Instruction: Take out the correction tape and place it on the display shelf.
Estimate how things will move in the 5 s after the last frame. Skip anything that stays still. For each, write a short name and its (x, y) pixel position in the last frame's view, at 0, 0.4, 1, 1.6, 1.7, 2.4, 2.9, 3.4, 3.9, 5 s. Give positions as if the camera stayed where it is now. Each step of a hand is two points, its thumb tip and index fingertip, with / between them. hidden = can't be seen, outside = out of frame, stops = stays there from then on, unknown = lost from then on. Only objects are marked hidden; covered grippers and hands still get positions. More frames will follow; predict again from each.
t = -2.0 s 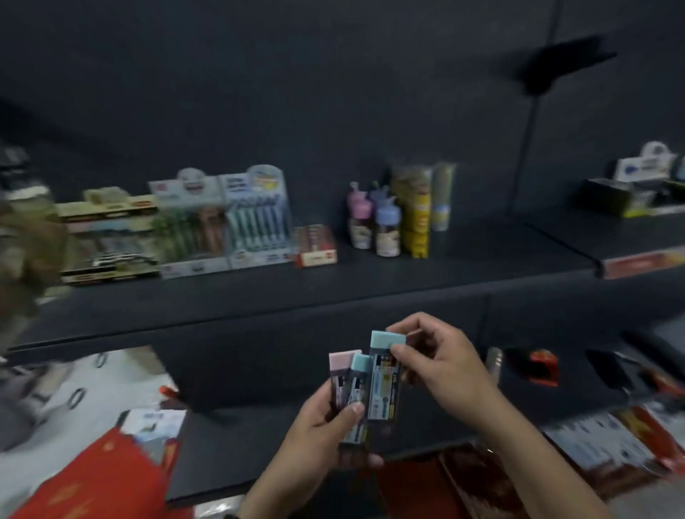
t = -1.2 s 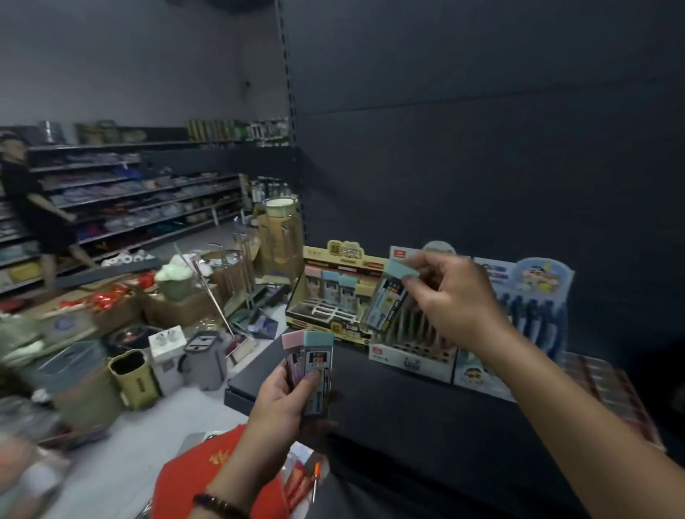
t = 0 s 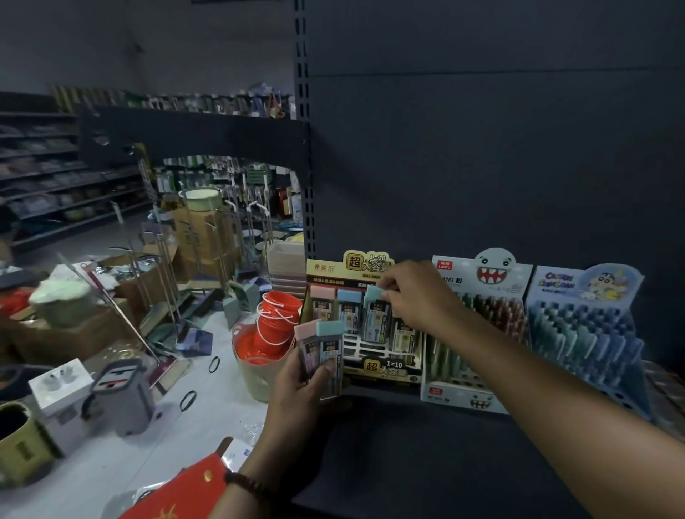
teal-capped correction tape pack: (331, 358) (330, 358) (349, 337) (376, 318) (376, 320) (369, 325) (370, 338) (370, 338) hidden hidden
pink-capped correction tape pack: (309, 353) (307, 353) (313, 350) (314, 355) (313, 355) (321, 351) (329, 297) (320, 303) (315, 308) hidden
left hand: (329, 363)/(329, 339) (330, 363)/(329, 340) (322, 357)/(329, 342) (313, 362)/(322, 345) (313, 363)/(322, 347) (317, 361)/(322, 346) (319, 365)/(292, 330) (326, 374)/(312, 338) (326, 386)/(309, 345) unknown
right hand: (382, 293)/(379, 285) (380, 305)/(379, 307) (359, 312)/(355, 307) (382, 301)/(380, 294) (379, 303)/(376, 296) (368, 303)/(376, 310) (342, 280)/(333, 273) (328, 285)/(319, 275) (321, 285)/(320, 283) unknown

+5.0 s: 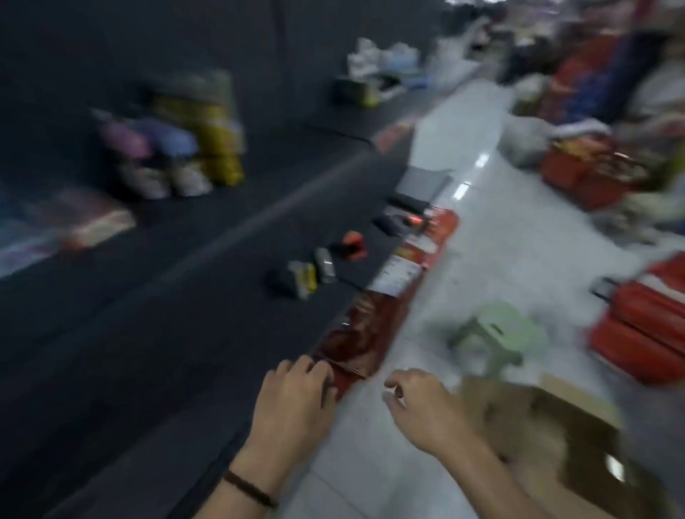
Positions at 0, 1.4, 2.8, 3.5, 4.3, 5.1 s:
pink-capped correction tape pack: hidden hidden (523, 263) (237, 316) outside outside
pink-capped correction tape pack: hidden hidden (505, 259) (211, 379) outside outside
blue-capped correction tape pack: hidden hidden (499, 257) (173, 391) outside outside
left hand: (331, 392)/(327, 387) (534, 434)/(534, 407) (512, 263)/(512, 257) (217, 376)/(211, 357) outside outside
right hand: (384, 392)/(385, 389) (527, 422)/(530, 428) (521, 271)/(523, 257) (232, 282)/(216, 277) outside outside

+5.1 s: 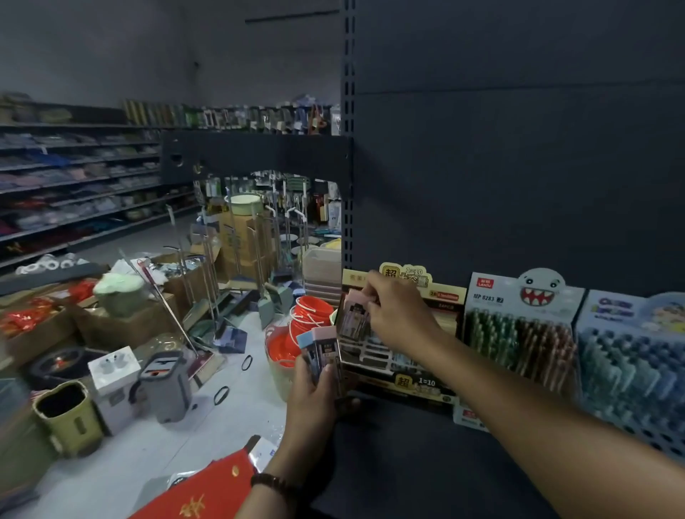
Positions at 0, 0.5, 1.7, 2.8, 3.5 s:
pink-capped correction tape pack: (327, 357) (328, 361) (355, 316) hidden (351, 334)
blue-capped correction tape pack: (309, 356) (309, 358) (302, 361) (349, 343) (382, 314)
left hand: (331, 359)/(331, 345) (330, 360)/(330, 345) (308, 367)/(309, 355) (345, 356)/(346, 341) (377, 403)/(377, 356)
right hand: (373, 303)/(368, 302) (367, 306)/(361, 306) (362, 294)/(360, 292) (355, 318)/(353, 309) (388, 293)/(384, 287)

